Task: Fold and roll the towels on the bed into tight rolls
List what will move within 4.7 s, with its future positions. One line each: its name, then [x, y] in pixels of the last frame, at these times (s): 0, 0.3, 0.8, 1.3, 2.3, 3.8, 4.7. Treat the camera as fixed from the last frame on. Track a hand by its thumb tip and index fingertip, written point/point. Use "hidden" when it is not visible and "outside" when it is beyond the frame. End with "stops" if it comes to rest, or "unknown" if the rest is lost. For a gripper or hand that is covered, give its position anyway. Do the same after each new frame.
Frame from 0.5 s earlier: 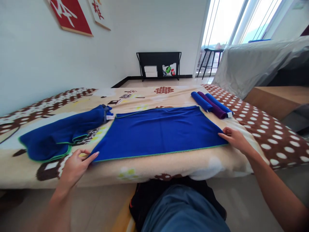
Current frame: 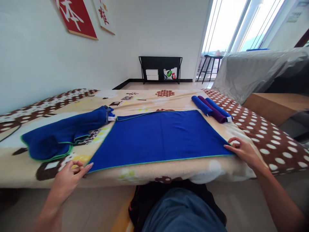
right hand: [225, 145]/[229, 142] [225, 148]/[230, 146] [174, 131]/[171, 125] [184, 114]/[183, 111] [191, 112]/[192, 110] [194, 120]/[194, 117] [232, 158]/[226, 147]

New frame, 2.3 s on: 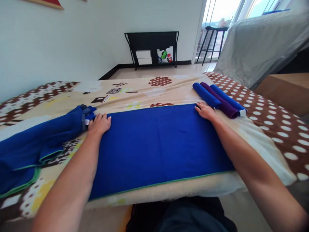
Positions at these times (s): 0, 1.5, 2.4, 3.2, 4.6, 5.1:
blue towel with green trim: [159, 144] [160, 138] [158, 144] stops
left hand: [112, 117]/[107, 113] [128, 127]/[125, 121] [68, 209]/[63, 190] [147, 172]/[148, 154] [121, 149]/[121, 137] [121, 135]/[119, 127]
right hand: [194, 106]/[195, 103] [199, 118]/[198, 112] [252, 170]/[243, 155] [197, 161]/[193, 146] [198, 132]/[195, 122] [203, 122]/[202, 116]

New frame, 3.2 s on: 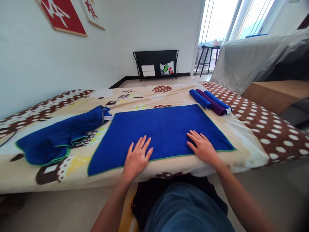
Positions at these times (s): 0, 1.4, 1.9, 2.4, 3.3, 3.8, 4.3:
left hand: [151, 149]/[152, 138] [131, 135]/[131, 128] [131, 126]/[129, 121] [160, 117]/[159, 112] [160, 114]/[159, 110] [159, 108]/[159, 107] [158, 106]/[158, 106]
right hand: [189, 143]/[187, 133] [191, 124]/[189, 117] [195, 117]/[195, 114] [162, 116]/[162, 112] [161, 144]/[158, 133] [167, 161]/[161, 156] [168, 158]/[161, 154]

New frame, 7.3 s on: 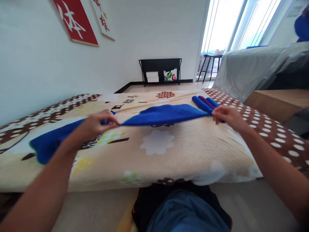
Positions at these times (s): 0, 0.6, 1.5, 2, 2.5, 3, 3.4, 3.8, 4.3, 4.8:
blue towel with green trim: [165, 115] [169, 136] stops
left hand: [119, 126]/[118, 124] [125, 162]/[126, 164] [164, 150]/[162, 139] [154, 143]/[152, 134] [157, 122]/[153, 118] [157, 120]/[155, 116] [158, 122]/[154, 118] [149, 122]/[146, 119] [149, 122]/[147, 118] [162, 123]/[159, 119]
right hand: [212, 114]/[213, 115] [217, 151]/[215, 152] [180, 146]/[180, 137] [184, 137]/[180, 130] [175, 122]/[176, 118] [176, 119]/[176, 115] [178, 120]/[179, 116] [186, 119]/[188, 116] [184, 119]/[185, 116] [171, 122]/[171, 118]

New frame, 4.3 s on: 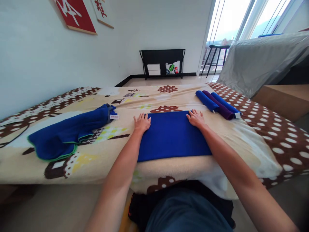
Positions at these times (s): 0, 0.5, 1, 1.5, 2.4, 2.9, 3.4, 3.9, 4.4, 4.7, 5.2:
left hand: [150, 118]/[148, 114] [164, 119]/[161, 115] [153, 117]/[149, 114] [167, 119]/[165, 115] [153, 120]/[152, 116] [173, 142]/[174, 133] [148, 163]/[150, 148] [132, 162]/[139, 156] [127, 163]/[133, 157] [125, 166]/[132, 160] [129, 166]/[133, 163]
right hand: [187, 115]/[188, 111] [173, 118]/[173, 114] [190, 115]/[191, 111] [172, 122]/[173, 116] [192, 120]/[190, 116] [175, 141]/[173, 132] [204, 158]/[196, 148] [217, 153]/[211, 148] [223, 156]/[218, 153] [225, 159]/[220, 156] [220, 158]/[215, 154]

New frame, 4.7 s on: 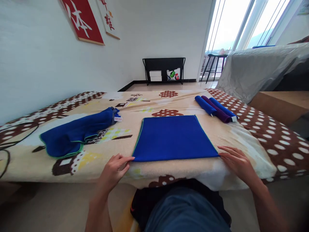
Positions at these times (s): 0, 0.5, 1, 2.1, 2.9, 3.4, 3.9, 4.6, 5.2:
left hand: [129, 163]/[134, 158] [132, 163]/[136, 160] [134, 154]/[135, 153] [134, 152]/[136, 153] [165, 156]/[171, 151] [160, 161]/[164, 151] [135, 161]/[138, 154] [134, 161]/[136, 154] [132, 160]/[135, 156]
right hand: [222, 158]/[218, 156] [218, 157]/[213, 154] [215, 149]/[212, 146] [214, 148]/[210, 148] [188, 151]/[183, 148] [192, 158]/[185, 150] [214, 158]/[207, 149] [217, 156]/[212, 153] [216, 153]/[213, 152]

